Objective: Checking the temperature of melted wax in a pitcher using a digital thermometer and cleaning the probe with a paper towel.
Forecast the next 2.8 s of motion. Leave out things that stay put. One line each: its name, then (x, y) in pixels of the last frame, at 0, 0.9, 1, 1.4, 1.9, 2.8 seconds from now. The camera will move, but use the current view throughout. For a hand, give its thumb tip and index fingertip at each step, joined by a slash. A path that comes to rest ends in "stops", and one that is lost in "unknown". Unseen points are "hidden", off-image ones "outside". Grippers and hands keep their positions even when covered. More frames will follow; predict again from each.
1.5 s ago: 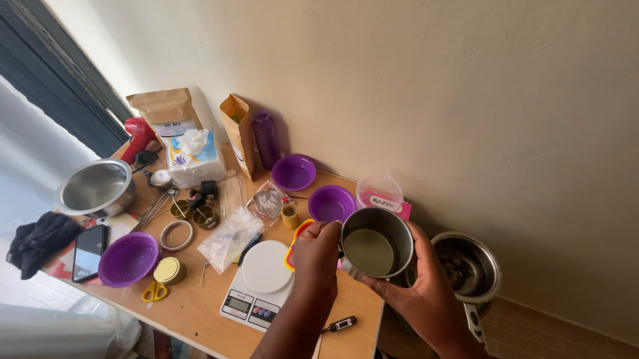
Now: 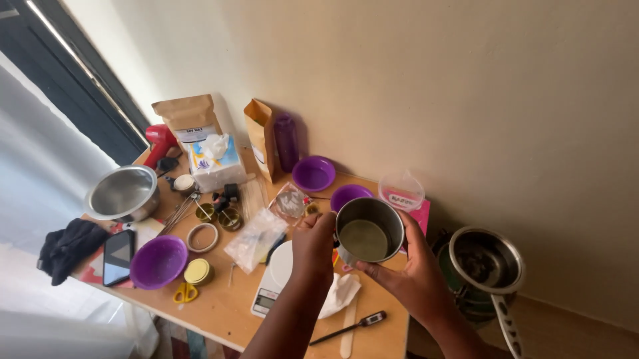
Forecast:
metal wax pitcher: (369, 231) (311, 253) (312, 256) (323, 262) (322, 246) (267, 214)
left hand: (336, 221)/(318, 235) (284, 239)/(263, 252) (285, 243)/(266, 254) (296, 249)/(277, 260) (298, 231)/(277, 247) (255, 197)/(232, 204)
right hand: (359, 263)/(390, 205) (292, 284)/(327, 231) (293, 287)/(327, 233) (308, 293)/(342, 240) (311, 274)/(343, 222) (246, 233)/(290, 202)

